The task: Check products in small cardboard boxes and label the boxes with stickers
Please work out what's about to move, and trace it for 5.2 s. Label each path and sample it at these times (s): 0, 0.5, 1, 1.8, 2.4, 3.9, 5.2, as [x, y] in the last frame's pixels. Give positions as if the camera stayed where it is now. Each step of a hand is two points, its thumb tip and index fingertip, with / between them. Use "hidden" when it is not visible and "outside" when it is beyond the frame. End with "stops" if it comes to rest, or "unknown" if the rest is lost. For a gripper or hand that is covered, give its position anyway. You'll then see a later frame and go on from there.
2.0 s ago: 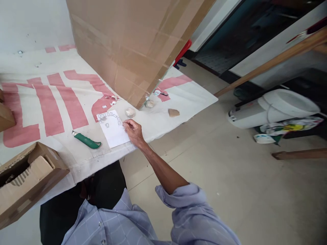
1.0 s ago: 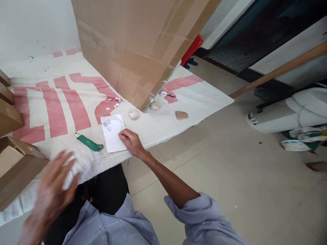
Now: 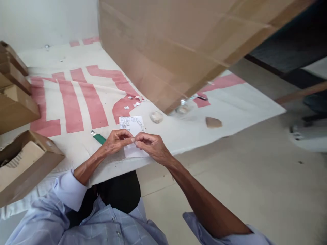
left hand: [138, 141]/[132, 141] [135, 142]/[130, 143] [130, 132]/[126, 136] [129, 127]/[127, 132] [130, 128]/[128, 132] [134, 150]/[133, 154] [158, 121]/[160, 112]
right hand: [133, 142]/[136, 145] [129, 144]/[133, 147] [126, 137]/[128, 141] [132, 132]/[129, 136] [138, 129]/[136, 133] [161, 115]/[156, 115] [171, 112]/[166, 115]

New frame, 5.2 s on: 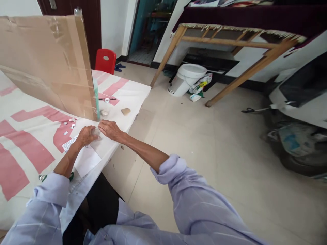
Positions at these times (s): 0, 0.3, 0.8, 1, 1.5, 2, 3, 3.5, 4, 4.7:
left hand: [97, 137]/[96, 130] [96, 136]/[95, 125] [95, 134]/[96, 134] [95, 132]/[97, 132] [95, 133]/[97, 132] [95, 129]/[97, 124] [95, 180]/[94, 173] [96, 178]/[94, 169] stops
right hand: [100, 127]/[99, 130] [97, 129]/[98, 131] [96, 132]/[97, 133] [97, 131]/[97, 133] [97, 141]/[96, 131] [97, 135]/[98, 127] [87, 138]/[85, 139] [80, 131]/[79, 131] unknown

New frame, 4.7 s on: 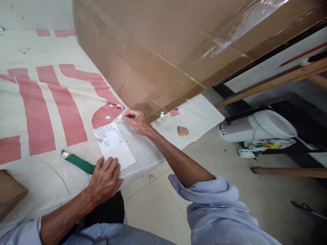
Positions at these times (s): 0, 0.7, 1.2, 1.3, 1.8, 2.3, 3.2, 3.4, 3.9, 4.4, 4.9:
left hand: [120, 177]/[121, 166] [115, 154]/[112, 153] [113, 163]/[115, 167] [115, 166]/[116, 170] [116, 166]/[114, 171] [112, 162]/[115, 164] [116, 168]/[115, 173] stops
right hand: [122, 118]/[122, 120] [121, 152]/[122, 153] [119, 143]/[120, 147] [116, 138]/[115, 142] [113, 135]/[111, 139] [115, 141]/[113, 145] [116, 131]/[117, 136] [115, 132]/[116, 137] [114, 132]/[113, 135] [109, 117]/[106, 119] [109, 115]/[109, 117]

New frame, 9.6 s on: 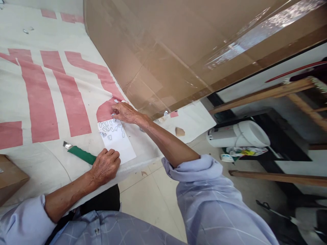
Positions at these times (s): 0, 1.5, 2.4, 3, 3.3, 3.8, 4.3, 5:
left hand: [116, 161]/[115, 165] [115, 159]/[116, 163] [113, 157]/[108, 148] [114, 157]/[109, 148] [113, 157]/[108, 150] [112, 156]/[108, 151] stops
right hand: [115, 116]/[114, 117] [114, 136]/[114, 136] [118, 132]/[116, 136] [110, 134]/[108, 137] [105, 135]/[105, 137] [105, 135]/[105, 138] [108, 134]/[106, 138] [108, 137]/[107, 140]

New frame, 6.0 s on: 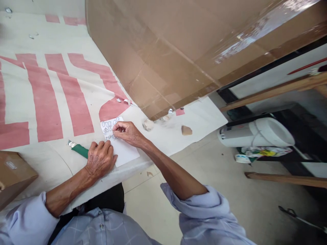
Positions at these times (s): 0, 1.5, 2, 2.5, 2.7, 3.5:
small white sticker: hidden [131, 111] [125, 141] [123, 149] [121, 150] hidden
left hand: [114, 152]/[110, 152] [121, 164]/[114, 164] [122, 163]/[116, 164] [121, 154]/[120, 152] [117, 153]/[120, 156] [113, 146]/[114, 148]
right hand: [114, 133]/[114, 133] [128, 105]/[128, 111] [123, 137]/[123, 139] [123, 144]/[120, 149] [122, 147]/[121, 151] [121, 135]/[120, 139]

